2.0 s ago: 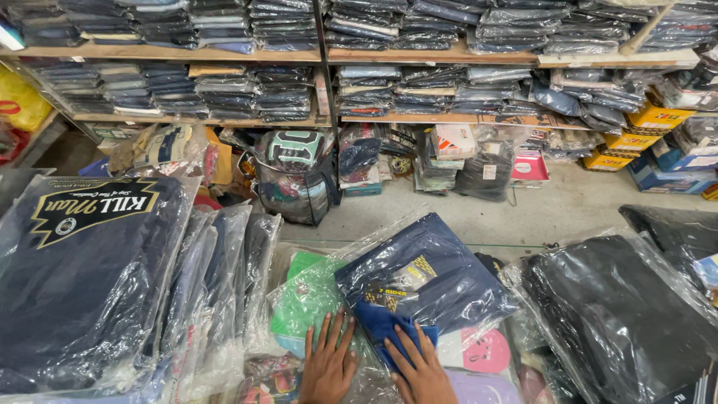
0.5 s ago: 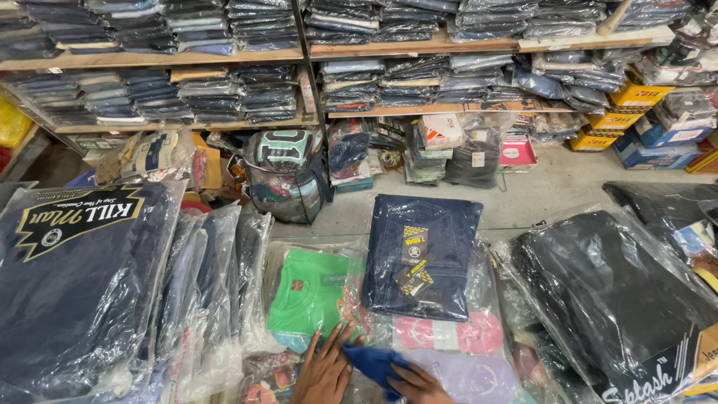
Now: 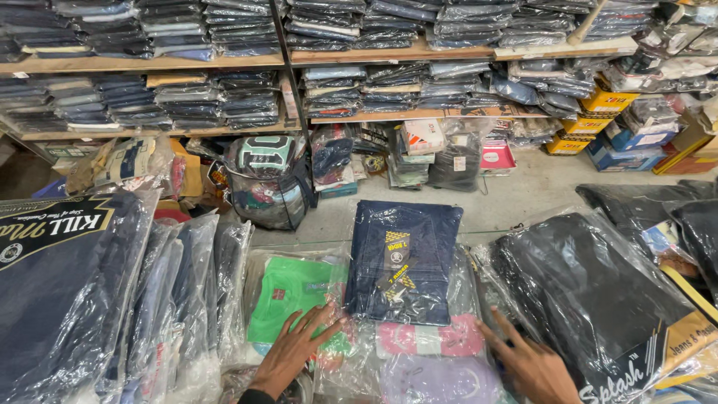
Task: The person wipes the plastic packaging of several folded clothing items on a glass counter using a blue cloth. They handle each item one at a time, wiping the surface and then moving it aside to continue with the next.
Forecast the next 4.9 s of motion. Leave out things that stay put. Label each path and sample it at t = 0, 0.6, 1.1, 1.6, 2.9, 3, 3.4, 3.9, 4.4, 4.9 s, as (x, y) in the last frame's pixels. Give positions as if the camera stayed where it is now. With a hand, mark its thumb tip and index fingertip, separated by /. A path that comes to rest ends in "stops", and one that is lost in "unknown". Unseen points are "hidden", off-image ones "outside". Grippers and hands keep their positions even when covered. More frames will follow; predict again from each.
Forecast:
blue cleaning cloth: (416, 371) (483, 374) (484, 336) (469, 272) (442, 226) (407, 235) (417, 234) (420, 260) (447, 269) (451, 295)
bagged navy trousers with yellow tag: (402, 264) (401, 285) (398, 294) (398, 293) (393, 292) (395, 289) (388, 291) (398, 287) (384, 261) (382, 271)
left hand: (299, 348)/(338, 321) (334, 329)/(333, 346) (340, 326)/(336, 344) (340, 325)/(334, 342) (333, 331)/(323, 325) (332, 328)/(321, 322) (331, 325)/(320, 322) (348, 306)/(329, 302) (329, 251)/(319, 255) (314, 338)/(311, 302)
right hand: (505, 363)/(484, 319) (476, 340)/(479, 337) (479, 333)/(479, 323) (469, 296)/(465, 280) (452, 259)/(437, 229) (430, 274)/(408, 242) (438, 270)/(423, 240) (442, 289)/(439, 268) (470, 284)/(462, 274) (442, 339)/(457, 302)

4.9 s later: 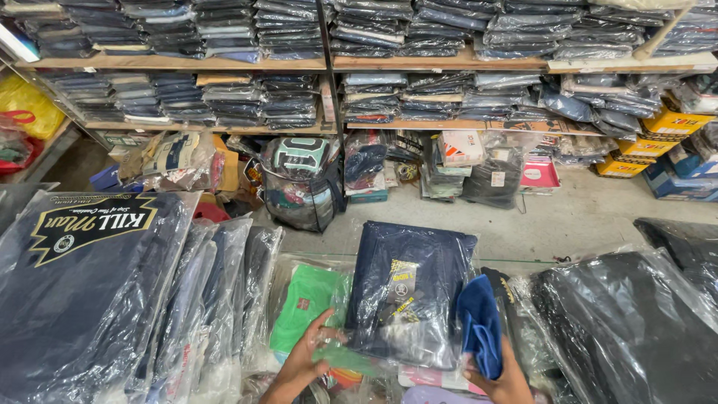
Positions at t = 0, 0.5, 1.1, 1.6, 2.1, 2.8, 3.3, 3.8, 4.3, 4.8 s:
blue cleaning cloth: (480, 323) (493, 353) (546, 345) (569, 337) (348, 341) (443, 263) (442, 282) (435, 277) stops
bagged navy trousers with yellow tag: (408, 292) (407, 320) (402, 310) (399, 305) (412, 315) (395, 325) (394, 321) stops
left hand: (333, 358)/(333, 319) (338, 340)/(331, 345) (346, 306)/(349, 314) (389, 381)/(403, 355) (382, 396)/(395, 377) (380, 385)/(382, 375) (398, 328)/(389, 313) (385, 351)/(394, 330) (370, 342)/(383, 333) (389, 334)/(389, 334)
right hand: (467, 370)/(486, 331) (474, 370)/(488, 338) (535, 344)/(537, 328) (525, 341)/(534, 327) (367, 370)/(356, 339) (425, 292)/(427, 268) (421, 303)/(437, 278) (417, 305)/(430, 278) stops

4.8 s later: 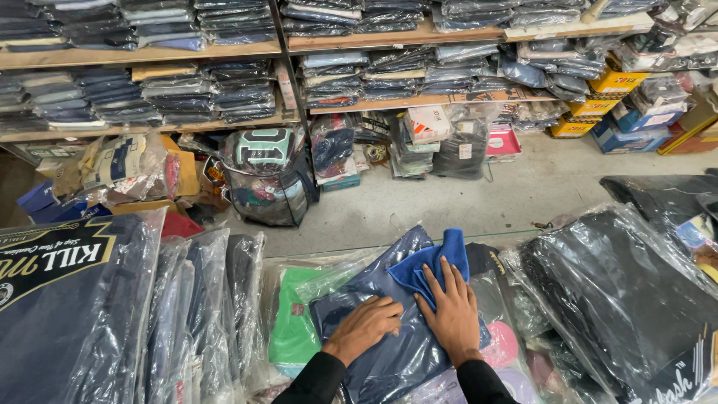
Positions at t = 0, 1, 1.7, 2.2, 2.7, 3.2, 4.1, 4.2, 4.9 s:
blue cleaning cloth: (433, 265) (429, 260) (386, 354) (383, 359) (343, 342) (409, 298) (501, 304) (525, 299) (441, 270)
bagged navy trousers with yellow tag: (393, 316) (394, 314) (400, 303) (406, 313) (398, 316) (397, 329) (408, 303) (441, 281) (409, 326)
left hand: (392, 332)/(393, 332) (393, 334)/(387, 337) (399, 315)/(398, 316) (365, 227)/(365, 230) (282, 334)/(295, 316) (285, 331)/(290, 347) (385, 316)/(371, 309) (399, 354)/(385, 323) (353, 384)/(356, 350)
right hand: (417, 296)/(428, 266) (411, 295)/(419, 262) (394, 391)/(384, 375) (394, 387)/(383, 373) (374, 363)/(354, 339) (408, 354)/(400, 320) (509, 324)/(502, 314) (537, 317)/(526, 304) (438, 315)/(426, 285)

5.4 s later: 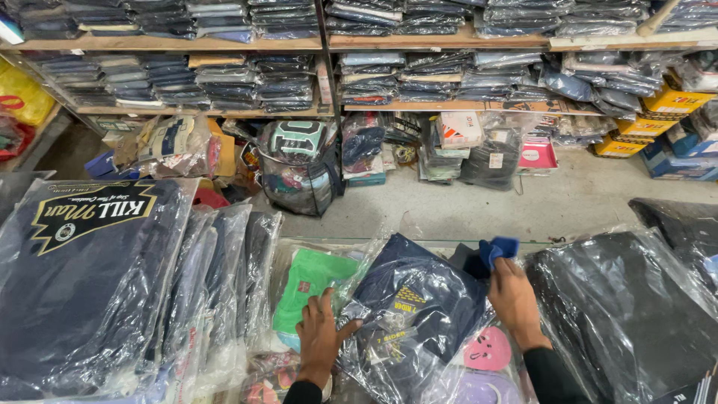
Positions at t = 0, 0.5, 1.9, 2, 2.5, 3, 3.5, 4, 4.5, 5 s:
blue cleaning cloth: (497, 252) (463, 353) (498, 298) (466, 310) (462, 309) (498, 315) (394, 289) (417, 256) (394, 259) (441, 300)
bagged navy trousers with yellow tag: (413, 314) (427, 307) (615, 312) stops
bagged dark Kill Man trousers: (84, 281) (84, 281) (74, 283) (78, 272) (124, 285) (357, 317) (375, 319) (382, 310) stops
left hand: (359, 322)/(327, 290) (376, 289)/(383, 298) (187, 266)/(150, 237) (184, 261)/(132, 223) (198, 279)/(191, 246) (391, 378)/(409, 349) (315, 346)/(301, 320) (323, 350)/(308, 323) (323, 355)/(309, 328) (317, 353)/(308, 323)
right hand: (492, 275)/(491, 262) (421, 394)/(434, 351) (501, 317)/(505, 302) (437, 321)/(443, 303) (434, 336)/(438, 313) (523, 318)/(512, 298) (366, 332)/(370, 304) (379, 291)/(390, 266) (377, 309)/(375, 278) (406, 332)/(414, 306)

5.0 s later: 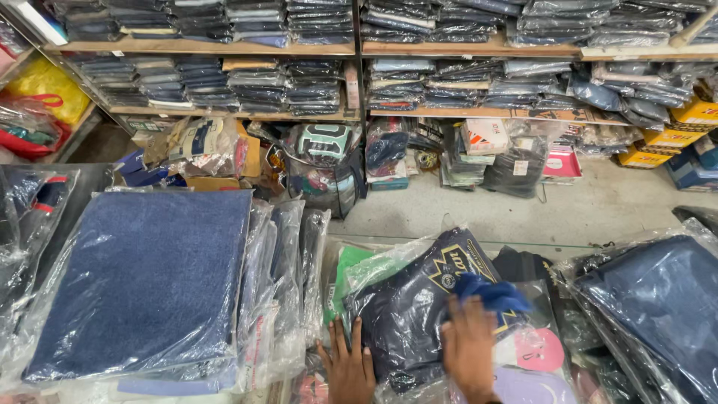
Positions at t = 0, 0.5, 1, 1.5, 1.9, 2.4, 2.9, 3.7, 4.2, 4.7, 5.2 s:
blue cleaning cloth: (489, 295) (473, 270) (463, 256) (473, 248) (504, 241) (541, 297) (553, 298) (563, 315) (565, 315) (487, 280) (514, 279)
bagged dark Kill Man trousers: (424, 305) (426, 306) (422, 306) (428, 305) (422, 305) (423, 302) (428, 302) (442, 307) (437, 276) (419, 278) (411, 281)
left hand: (365, 347)/(355, 317) (366, 349)/(356, 319) (364, 348)/(353, 320) (366, 351)/(356, 322) (367, 353)/(355, 322) (363, 349)/(353, 319) (366, 345)/(359, 313) (402, 283)/(391, 268) (430, 336)/(435, 328) (396, 335)/(388, 298) (379, 342)/(356, 307)
right hand: (455, 326)/(462, 301) (435, 309)/(438, 283) (445, 298)/(443, 272) (432, 280)/(438, 254) (458, 253)/(458, 227) (486, 319)/(490, 291) (513, 316)/(515, 295) (544, 331)/(543, 315) (553, 330)/(552, 318) (450, 290)/(457, 264) (471, 272)/(483, 252)

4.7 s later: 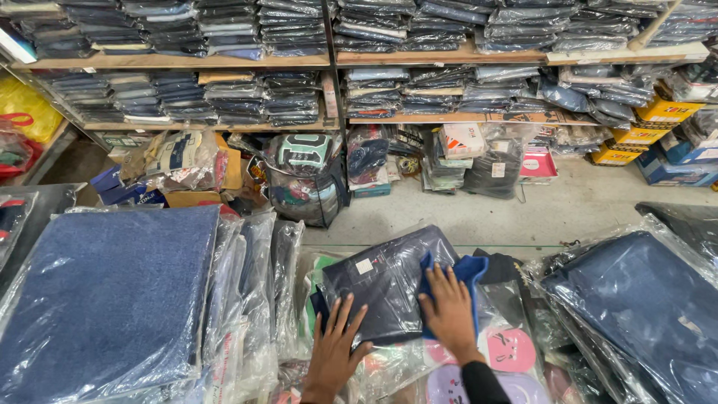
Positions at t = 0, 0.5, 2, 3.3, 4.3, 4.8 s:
blue cleaning cloth: (458, 285) (484, 283) (438, 241) (371, 322) (451, 352) (369, 363)
left hand: (371, 344)/(363, 307) (355, 353)/(333, 318) (357, 354)/(337, 320) (354, 354)/(333, 321) (357, 364)/(337, 336) (365, 380)/(370, 355)
right hand: (422, 297)/(429, 270) (442, 279)/(454, 258) (402, 248)/(407, 222) (368, 357)/(352, 330) (433, 377)/(435, 345) (401, 317)/(393, 311)

